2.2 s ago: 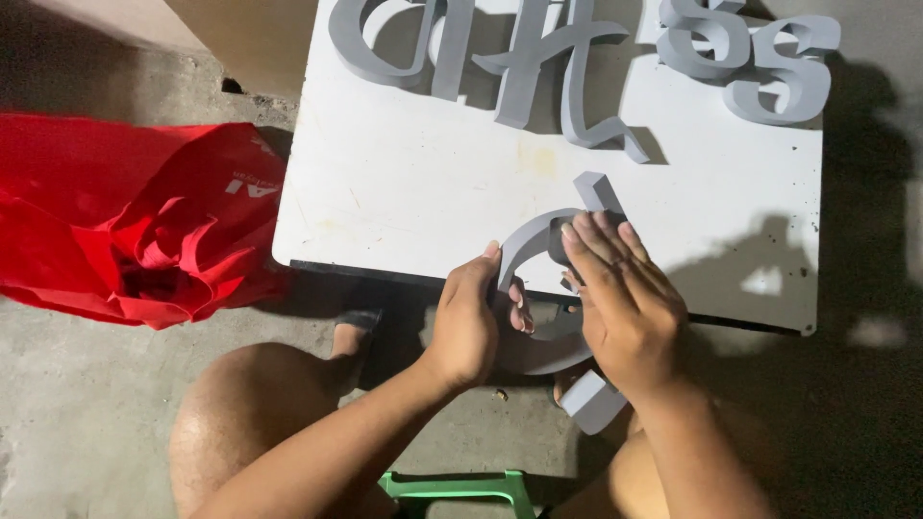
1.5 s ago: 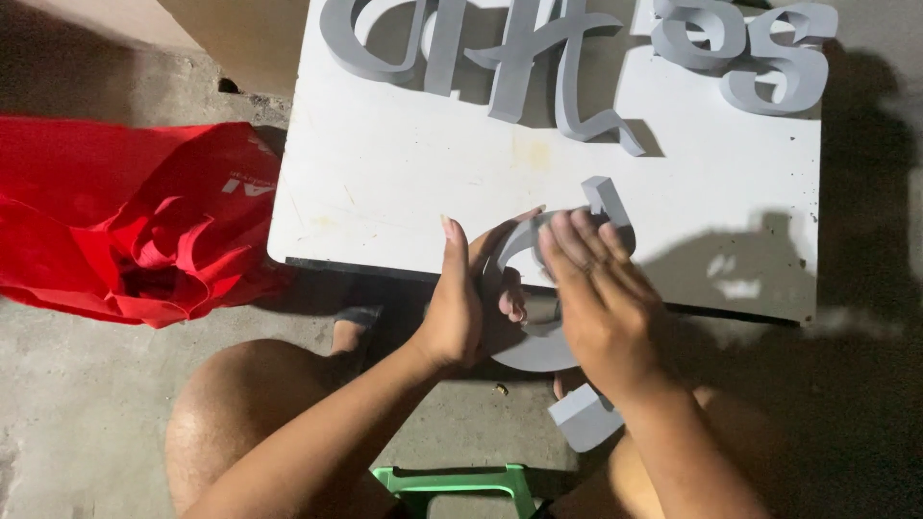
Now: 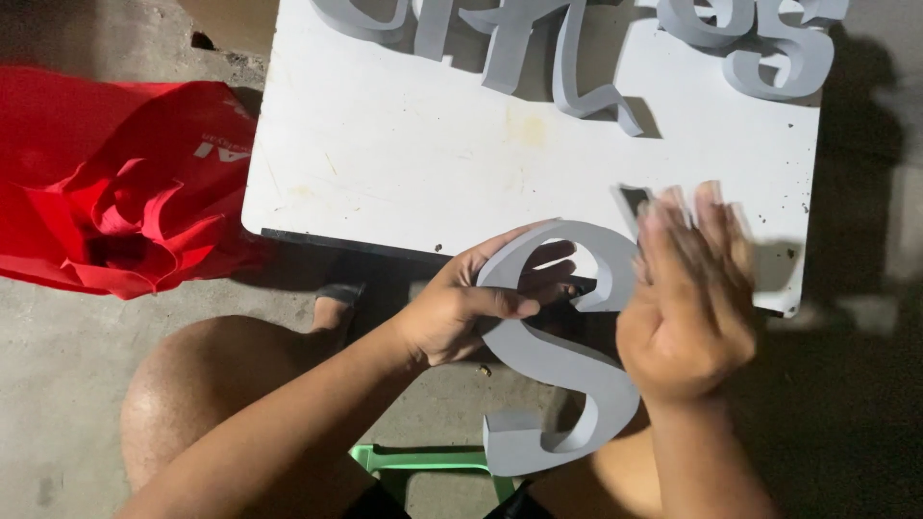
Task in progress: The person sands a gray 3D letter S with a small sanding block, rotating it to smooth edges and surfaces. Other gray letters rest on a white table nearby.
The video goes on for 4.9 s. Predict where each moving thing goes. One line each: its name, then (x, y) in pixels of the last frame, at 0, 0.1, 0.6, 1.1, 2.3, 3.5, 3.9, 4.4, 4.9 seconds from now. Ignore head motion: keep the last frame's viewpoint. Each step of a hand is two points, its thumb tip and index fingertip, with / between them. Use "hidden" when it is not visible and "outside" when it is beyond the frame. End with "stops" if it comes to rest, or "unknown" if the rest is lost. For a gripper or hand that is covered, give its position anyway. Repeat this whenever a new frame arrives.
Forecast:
large gray 3D letter S: (562, 360) (554, 356) (539, 354) (550, 350) (555, 343) (569, 339) (570, 338) (579, 330) (589, 320)
small dark gray sandpaper piece: (637, 213) (572, 221) (521, 234) (588, 202) (589, 207) (753, 184) (686, 191) (627, 209) (620, 229)
left hand: (527, 313)/(557, 230) (531, 309)/(554, 230) (517, 309)/(543, 236) (514, 310)/(549, 216) (527, 316)/(555, 212) (533, 312)/(557, 197) (554, 277)/(561, 221) (554, 266)/(549, 291) (480, 214)/(491, 279)
right hand: (651, 244)/(650, 224) (568, 263)/(553, 237) (528, 283)/(505, 257) (581, 247)/(576, 216) (596, 254)/(588, 222) (796, 201)/(775, 180) (714, 204)/(684, 206) (657, 198)/(639, 209) (627, 257)/(629, 265)

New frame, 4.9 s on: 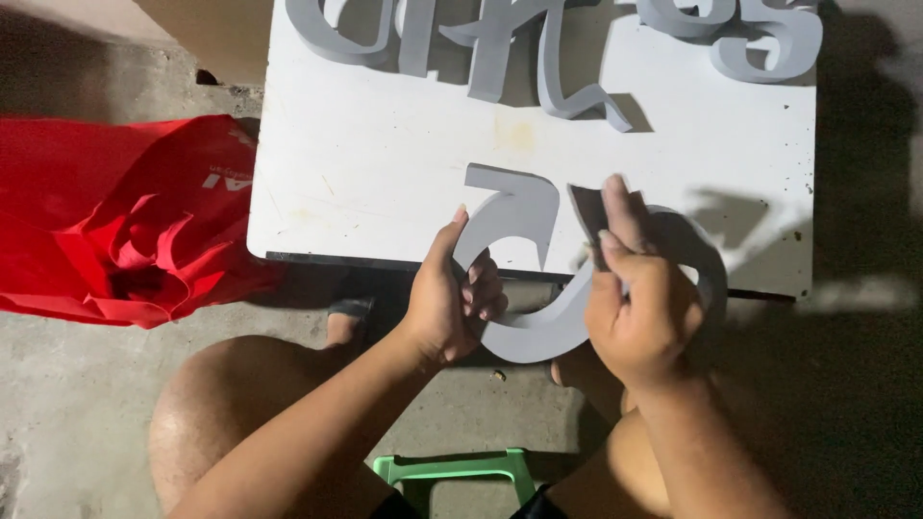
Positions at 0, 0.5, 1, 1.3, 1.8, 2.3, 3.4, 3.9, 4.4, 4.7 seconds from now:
large gray 3D letter S: (574, 310) (542, 327) (541, 321) (530, 313) (551, 321) (534, 313) (531, 306) (543, 307) (528, 302) (527, 300)
small dark gray sandpaper piece: (590, 216) (551, 205) (534, 222) (530, 219) (561, 176) (540, 207) (518, 219) (546, 184) (518, 213) (519, 209)
left hand: (460, 214)/(475, 276) (450, 215)/(464, 277) (447, 205)/(475, 268) (434, 202)/(476, 236) (441, 210)/(480, 273) (435, 192)/(467, 260) (428, 194)/(460, 250) (450, 202)/(475, 261) (430, 188)/(459, 249) (429, 185)/(456, 243)
right hand: (598, 243)/(602, 251) (557, 228)/(535, 194) (554, 248)/(527, 221) (543, 249)/(521, 219) (557, 215)/(540, 180) (535, 253)/(521, 215) (529, 248)/(513, 219) (545, 221)/(534, 190) (528, 247)/(512, 223) (526, 237)/(514, 211)

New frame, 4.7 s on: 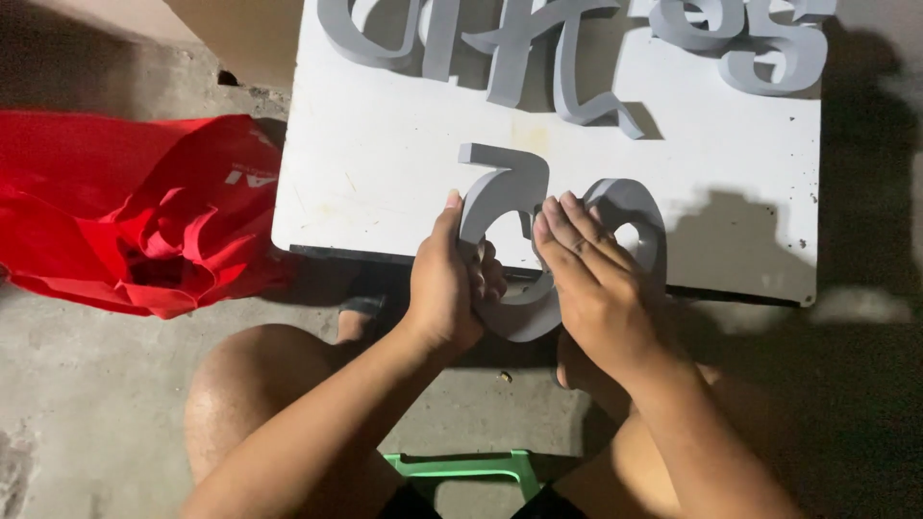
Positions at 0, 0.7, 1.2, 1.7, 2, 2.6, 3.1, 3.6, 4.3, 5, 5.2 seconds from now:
large gray 3D letter S: (545, 306) (542, 304) (557, 273) (569, 322) (572, 334) stops
small dark gray sandpaper piece: (539, 216) (539, 203) (579, 205) (760, 232) (668, 260) (610, 249) (612, 250) (593, 266) (619, 234) (587, 257) (603, 246)
left hand: (453, 190)/(478, 247) (454, 189)/(479, 248) (453, 195)/(479, 260) (480, 211)/(459, 276) (486, 213)/(462, 272) (495, 220)/(502, 270) (509, 222)/(472, 304) (508, 220)/(482, 310) (497, 217)/(482, 293) (502, 225)/(510, 291) (507, 223)/(494, 297)
right hand: (545, 244)/(534, 218) (542, 241)/(530, 213) (593, 244)/(577, 218) (738, 243)/(757, 223) (667, 249)/(698, 256) (578, 248)/(630, 235) (583, 247)/(645, 164) (561, 275)/(625, 162) (588, 235)/(689, 140) (552, 269)/(633, 159) (575, 250)/(664, 157)

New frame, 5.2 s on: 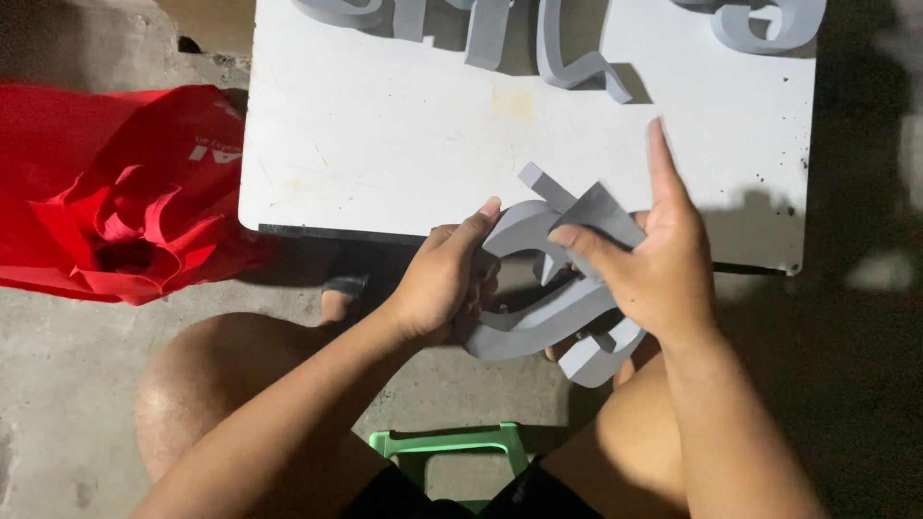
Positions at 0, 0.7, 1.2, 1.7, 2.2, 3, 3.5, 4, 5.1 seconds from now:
large gray 3D letter S: (560, 314) (565, 321) (571, 317) (581, 301) (535, 322) (573, 295) (526, 321) (570, 317) (584, 286)
small dark gray sandpaper piece: (597, 225) (598, 255) (619, 224) (705, 217) (544, 226) (592, 222) (530, 218) (617, 148) (625, 189)
left hand: (495, 203)/(483, 281) (508, 209)/(504, 282) (503, 206)/(490, 284) (484, 196)/(480, 269) (461, 190)/(483, 261) (463, 194)/(483, 259) (462, 195)/(486, 280) (517, 208)/(520, 278) (528, 285)/(520, 191)
right hand: (567, 229)/(661, 128) (569, 278)/(621, 149) (582, 231)/(652, 129) (719, 206)/(734, 202) (524, 258)/(534, 212) (602, 241)/(609, 208) (524, 246)/(518, 212) (655, 183)/(632, 200) (624, 223)/(628, 188)

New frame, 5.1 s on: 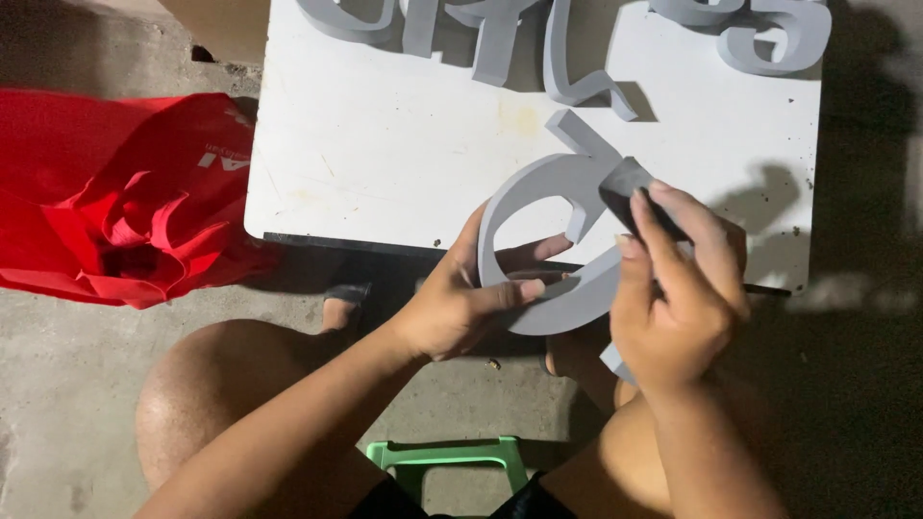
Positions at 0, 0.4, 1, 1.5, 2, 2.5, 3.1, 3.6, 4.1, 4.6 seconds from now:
large gray 3D letter S: (591, 293) (575, 314) (575, 308) (556, 312) (553, 310) (532, 310) (590, 338) (573, 361) (559, 362) (556, 344)
small dark gray sandpaper piece: (635, 198) (593, 199) (589, 201) (558, 212) (561, 188) (500, 241) (682, 238) (672, 250) (643, 248) (650, 244)
left hand: (536, 290)/(530, 198) (534, 299)/(532, 202) (528, 303)/(525, 203) (528, 298)/(526, 198) (534, 299)/(521, 196) (519, 303)/(517, 188) (520, 320)/(538, 199) (511, 329)/(551, 224) (517, 342)/(560, 239) (513, 335)/(558, 229)
right hand: (633, 231)/(638, 197) (588, 225)/(594, 195) (595, 244)/(586, 215) (561, 245)/(554, 225) (561, 226)/(551, 203) (520, 265)/(514, 247) (641, 247)/(706, 164) (632, 246)/(693, 254) (608, 268)/(685, 142) (614, 267)/(689, 133)

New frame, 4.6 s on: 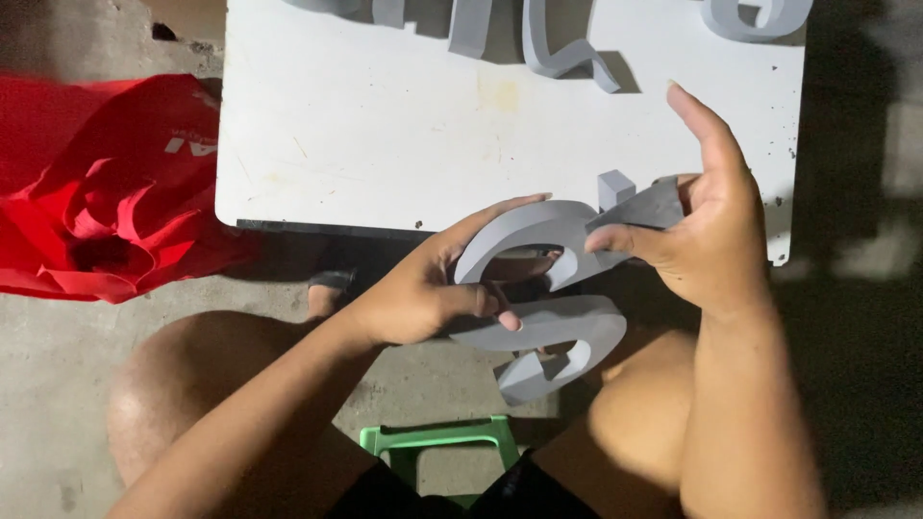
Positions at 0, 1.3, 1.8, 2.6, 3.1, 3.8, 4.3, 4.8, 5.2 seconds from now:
large gray 3D letter S: (545, 320) (524, 320) (543, 287) (515, 287) (531, 281) (504, 286) (532, 279) (505, 303) (517, 303)
small dark gray sandpaper piece: (637, 213) (584, 203) (618, 199) (504, 192) (540, 169) (489, 208) (539, 162) (469, 221) (485, 217)
left hand: (501, 314)/(543, 202) (478, 303)/(538, 203) (490, 276)/(512, 163) (502, 272)/(496, 154) (507, 274)/(502, 144) (500, 271)/(490, 146) (514, 275)/(500, 153) (505, 281)/(501, 187) (513, 278)/(507, 187)
right hand: (601, 239)/(675, 96) (578, 227)/(616, 106) (637, 176)/(625, 189) (513, 216)/(494, 192) (550, 198)/(545, 162) (504, 228)/(487, 202) (552, 190)/(534, 155) (485, 244)/(458, 215) (506, 238)/(481, 212)

